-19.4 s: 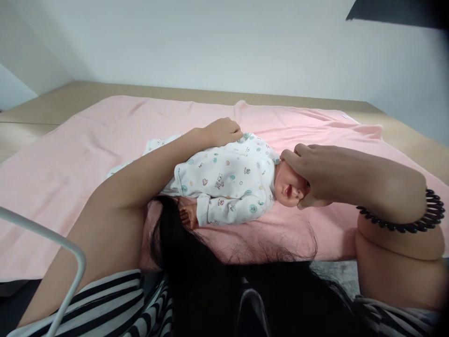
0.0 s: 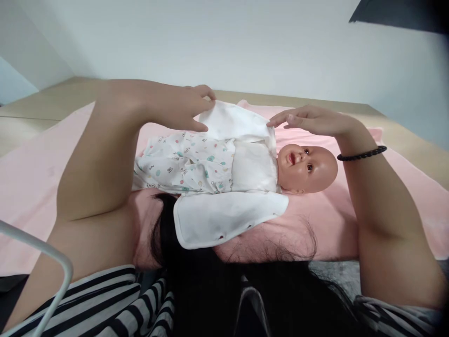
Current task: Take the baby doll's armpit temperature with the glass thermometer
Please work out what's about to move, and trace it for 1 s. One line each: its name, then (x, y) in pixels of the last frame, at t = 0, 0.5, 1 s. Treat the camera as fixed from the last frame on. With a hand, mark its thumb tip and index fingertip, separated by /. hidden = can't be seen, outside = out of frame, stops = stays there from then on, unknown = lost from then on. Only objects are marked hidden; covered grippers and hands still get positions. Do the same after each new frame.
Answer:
right hand: (285, 124)/(269, 128) (279, 131)/(268, 134) (275, 146)/(259, 146)

